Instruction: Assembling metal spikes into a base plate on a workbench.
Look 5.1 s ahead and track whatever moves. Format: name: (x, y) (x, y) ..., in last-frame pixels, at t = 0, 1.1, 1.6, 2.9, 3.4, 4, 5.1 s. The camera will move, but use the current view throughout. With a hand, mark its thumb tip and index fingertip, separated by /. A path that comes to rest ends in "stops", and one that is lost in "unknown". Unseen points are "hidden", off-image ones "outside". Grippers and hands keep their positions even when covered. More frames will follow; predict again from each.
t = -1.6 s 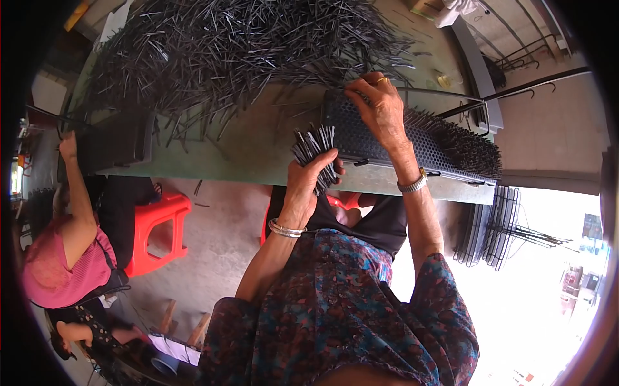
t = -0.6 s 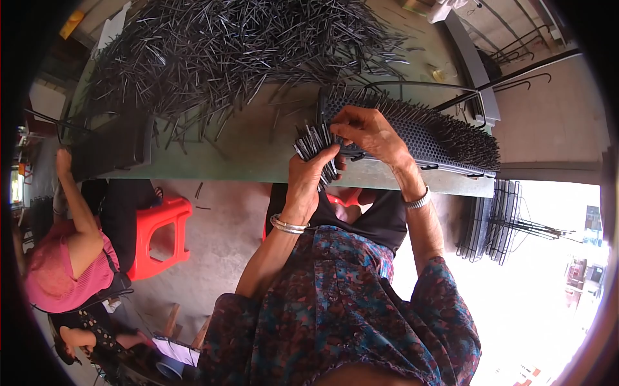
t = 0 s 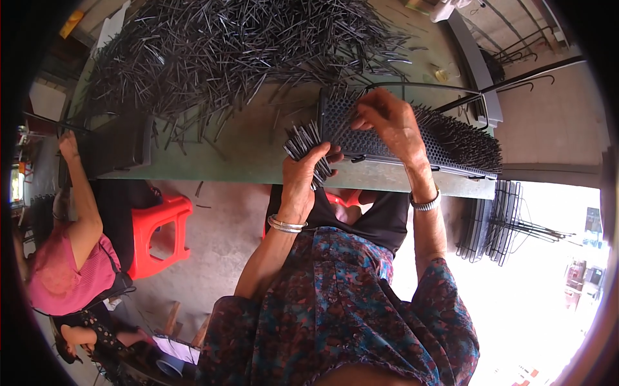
bundle of black metal spikes: (308, 149) (318, 149) (322, 149) (329, 151) stops
left hand: (329, 144)/(330, 143) (336, 146)/(338, 149) (339, 149)/(340, 147) (349, 152)/(347, 151) (350, 152)/(349, 148) (344, 153)/(351, 152) (350, 154)/(351, 154)
right hand: (360, 110)/(358, 106) (359, 89)/(358, 82) (345, 133)/(343, 128) (349, 134)/(347, 132) (359, 134)/(353, 133) (387, 90)/(387, 85) (366, 116)/(365, 107)

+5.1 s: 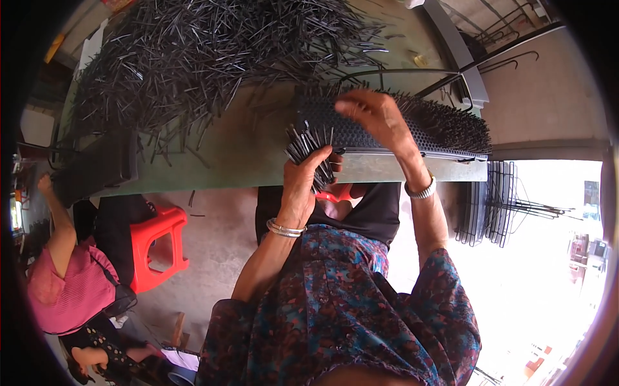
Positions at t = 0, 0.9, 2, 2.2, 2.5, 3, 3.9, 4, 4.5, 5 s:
right hand: (342, 109)/(340, 100) (353, 93)/(356, 84) (365, 81)/(368, 77) (362, 85)/(364, 81) (353, 95)/(355, 88) (372, 105)/(375, 104) (343, 128)/(344, 125) (338, 140)/(336, 140) (339, 132)/(336, 133) (338, 138)/(336, 135)

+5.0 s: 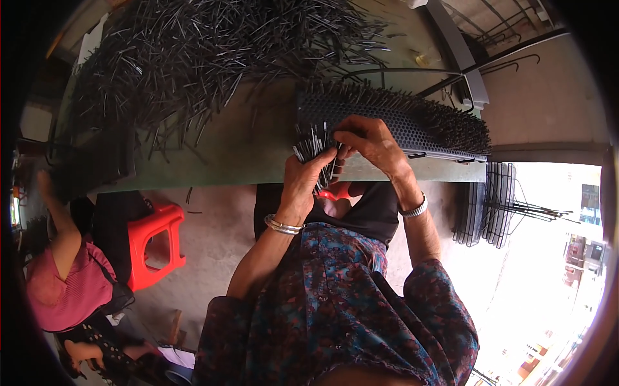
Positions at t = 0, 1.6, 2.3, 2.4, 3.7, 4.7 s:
right hand: (338, 135)/(336, 133) (370, 91)/(372, 88) (367, 91)/(369, 89) (367, 91)/(369, 89) (355, 89)/(358, 84) (343, 133)/(339, 130)

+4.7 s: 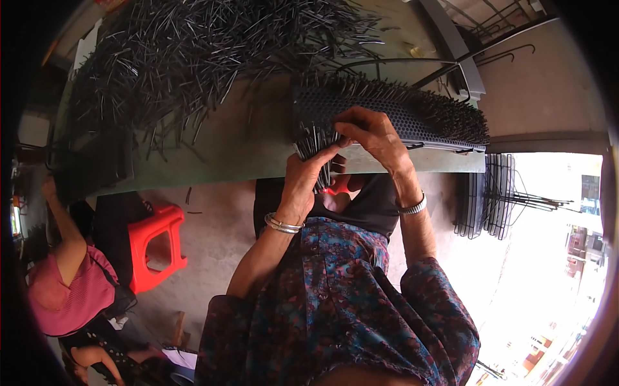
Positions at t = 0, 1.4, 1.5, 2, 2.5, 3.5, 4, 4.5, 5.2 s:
bundle of black metal spikes: (315, 148) (309, 154) (311, 154) (312, 155) (312, 156) (317, 156) (313, 157) (312, 151) (331, 159)
left hand: (334, 145)/(338, 145) (319, 143)/(328, 145) (324, 144)/(331, 145) (327, 147)/(329, 148) (326, 147)/(330, 147) (326, 144)/(334, 143) (325, 150)/(332, 150) (328, 148)/(332, 146) (350, 159)/(349, 156)
right hand: (340, 125)/(336, 122) (355, 79)/(362, 77) (356, 77)/(362, 76) (352, 74)/(358, 73) (346, 84)/(352, 76) (360, 84)/(363, 83) (341, 84)/(347, 80) (334, 122)/(335, 112) (359, 146)/(353, 143)

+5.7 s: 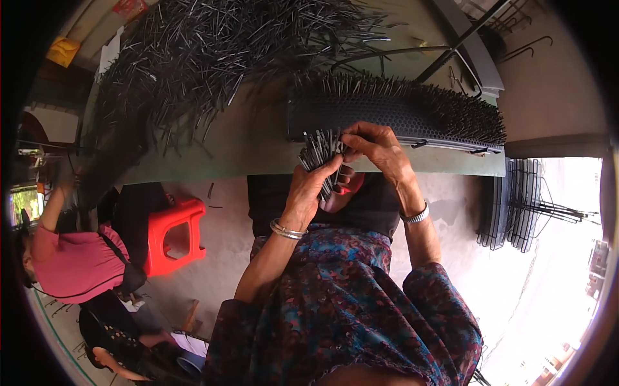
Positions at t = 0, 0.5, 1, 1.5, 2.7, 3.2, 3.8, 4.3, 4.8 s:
bundle of black metal spikes: (321, 156) (307, 147) (305, 150) (301, 149) (294, 149) stops
left hand: (341, 155)/(343, 152) (323, 143)/(323, 144) (318, 145)/(322, 145) (314, 144)/(319, 147) (312, 146)/(315, 146) (306, 140)/(311, 142) (309, 143)/(313, 146) (304, 143)/(311, 143) (309, 145)/(312, 146)
right hand: (346, 138)/(343, 138) (354, 93)/(355, 89) (340, 79)/(344, 76) (336, 75)/(338, 74) (318, 119)/(316, 119) (338, 82)/(340, 82) (329, 80)/(332, 77) (319, 81)/(322, 70) (311, 125)/(312, 126)

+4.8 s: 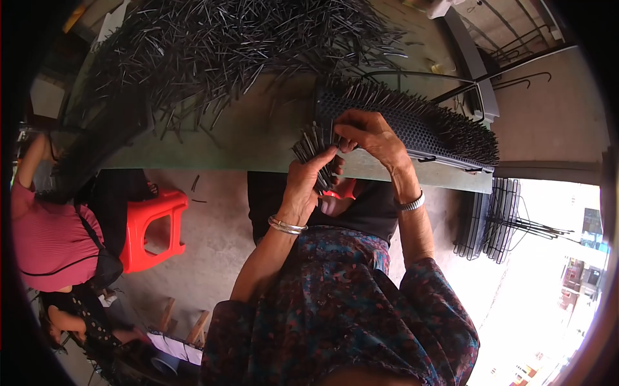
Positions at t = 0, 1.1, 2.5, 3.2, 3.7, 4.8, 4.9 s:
left hand: (333, 147)/(334, 148) (325, 143)/(332, 144) (326, 145)/(328, 144) (321, 140)/(329, 139) (319, 144)/(324, 146) stops
right hand: (338, 128)/(335, 129) (359, 83)/(359, 81) (323, 125)/(323, 121) (353, 80)/(355, 78) (349, 79)/(350, 77) (331, 103)/(335, 92) (319, 125)/(318, 117)

